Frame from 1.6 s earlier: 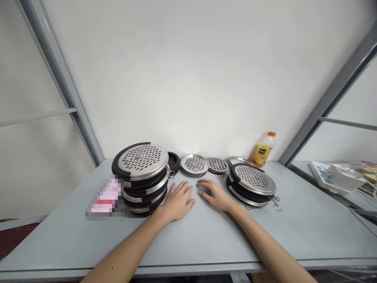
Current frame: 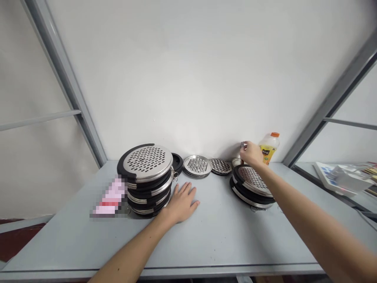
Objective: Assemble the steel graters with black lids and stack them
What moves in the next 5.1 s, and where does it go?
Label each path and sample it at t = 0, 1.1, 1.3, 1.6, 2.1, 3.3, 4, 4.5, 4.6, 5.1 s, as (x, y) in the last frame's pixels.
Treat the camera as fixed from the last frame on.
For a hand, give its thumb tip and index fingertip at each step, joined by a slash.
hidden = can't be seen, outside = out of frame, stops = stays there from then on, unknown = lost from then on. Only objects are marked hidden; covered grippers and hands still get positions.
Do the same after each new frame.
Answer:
plain round steel plate: (240, 154) (208, 194) (209, 198) (206, 198) stops
left hand: (198, 202)/(197, 189) (200, 200)/(207, 197) (204, 209)/(207, 208) (207, 216)/(205, 200) (196, 202)/(196, 187) (203, 209)/(194, 188) unknown
right hand: (242, 147)/(243, 144) (219, 172)/(215, 178) (211, 176)/(209, 184) (208, 182)/(206, 186) (209, 184)/(205, 183) (206, 199)/(203, 181) (211, 217)/(200, 185) (206, 194)/(201, 185) (206, 189)/(202, 182) (208, 171)/(212, 169)

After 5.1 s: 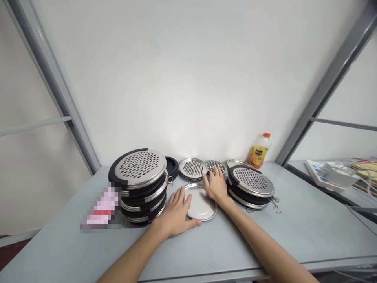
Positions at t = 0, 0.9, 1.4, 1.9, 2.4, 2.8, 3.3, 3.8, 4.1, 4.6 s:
flat perforated steel grater disc: (216, 167) (216, 167) (216, 167) (216, 167) (218, 168) (217, 165) (207, 168) (207, 170) (204, 176) (201, 184)
right hand: (204, 174)/(207, 172) (204, 178)/(212, 173) (204, 182)/(212, 176) (205, 182)/(213, 176) (206, 182)/(215, 175) (210, 177)/(216, 167) (213, 179)/(206, 170) (218, 172)/(212, 172) (217, 172)/(216, 171) (211, 178)/(213, 174)

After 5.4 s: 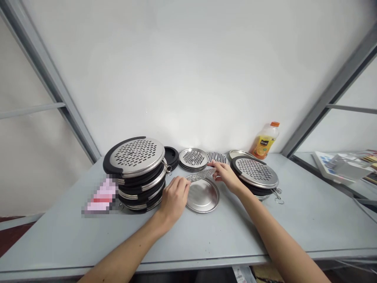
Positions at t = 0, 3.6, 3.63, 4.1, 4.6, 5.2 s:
flat perforated steel grater disc: (200, 175) (199, 196) (199, 196) (199, 196) (200, 196) (202, 194)
right hand: (211, 161)/(207, 165) (210, 183)/(201, 181) (210, 183)/(201, 182) (209, 183)/(199, 185) (210, 182)/(200, 184) (209, 181)/(201, 182)

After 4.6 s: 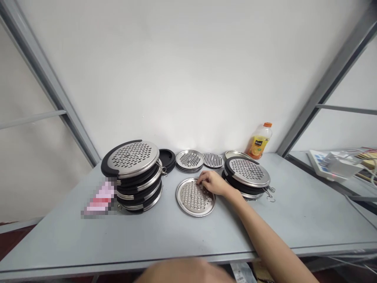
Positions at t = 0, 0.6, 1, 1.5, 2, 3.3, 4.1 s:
left hand: outside/(231, 272) (195, 198)/(193, 176) (194, 197)/(192, 176) (199, 219)/(191, 176) stops
right hand: (205, 182)/(196, 184) (205, 182)/(197, 183) (203, 181)/(196, 183) (198, 182)/(191, 179) (196, 187)/(190, 179) (194, 183)/(190, 173) (192, 182)/(190, 169)

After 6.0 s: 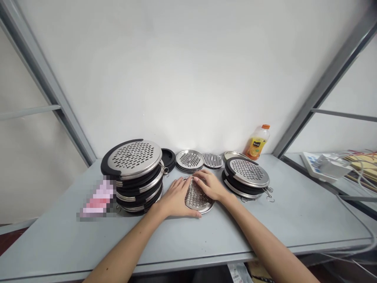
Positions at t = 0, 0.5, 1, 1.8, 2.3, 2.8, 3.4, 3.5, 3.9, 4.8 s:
left hand: (201, 219)/(192, 177) (201, 219)/(195, 177) (201, 219)/(195, 178) (201, 219)/(195, 178) (199, 213)/(191, 178) (198, 208)/(187, 178) (199, 212)/(189, 179) (198, 213)/(190, 180) (199, 213)/(191, 180) (196, 208)/(184, 174)
right hand: (194, 179)/(191, 177) (200, 177)/(194, 177) (199, 182)/(191, 176) (200, 180)/(194, 176) (204, 178)/(197, 175) (204, 178)/(198, 175) (201, 180)/(198, 181) (200, 183)/(198, 185) (200, 185)/(199, 187) (201, 180)/(200, 184)

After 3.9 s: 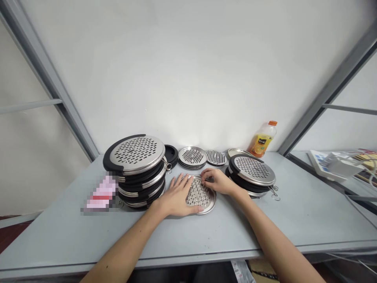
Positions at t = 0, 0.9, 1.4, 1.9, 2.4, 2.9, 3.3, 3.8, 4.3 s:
left hand: (203, 211)/(194, 177) (200, 205)/(186, 171) (198, 203)/(186, 173) (197, 204)/(188, 176) unknown
right hand: (203, 182)/(202, 184) (204, 177)/(204, 181) (206, 175)/(203, 177) (204, 178)/(203, 180) (204, 178)/(202, 181) (204, 178)/(202, 181) (204, 178)/(202, 181) (204, 176)/(201, 177) (203, 176)/(200, 175)

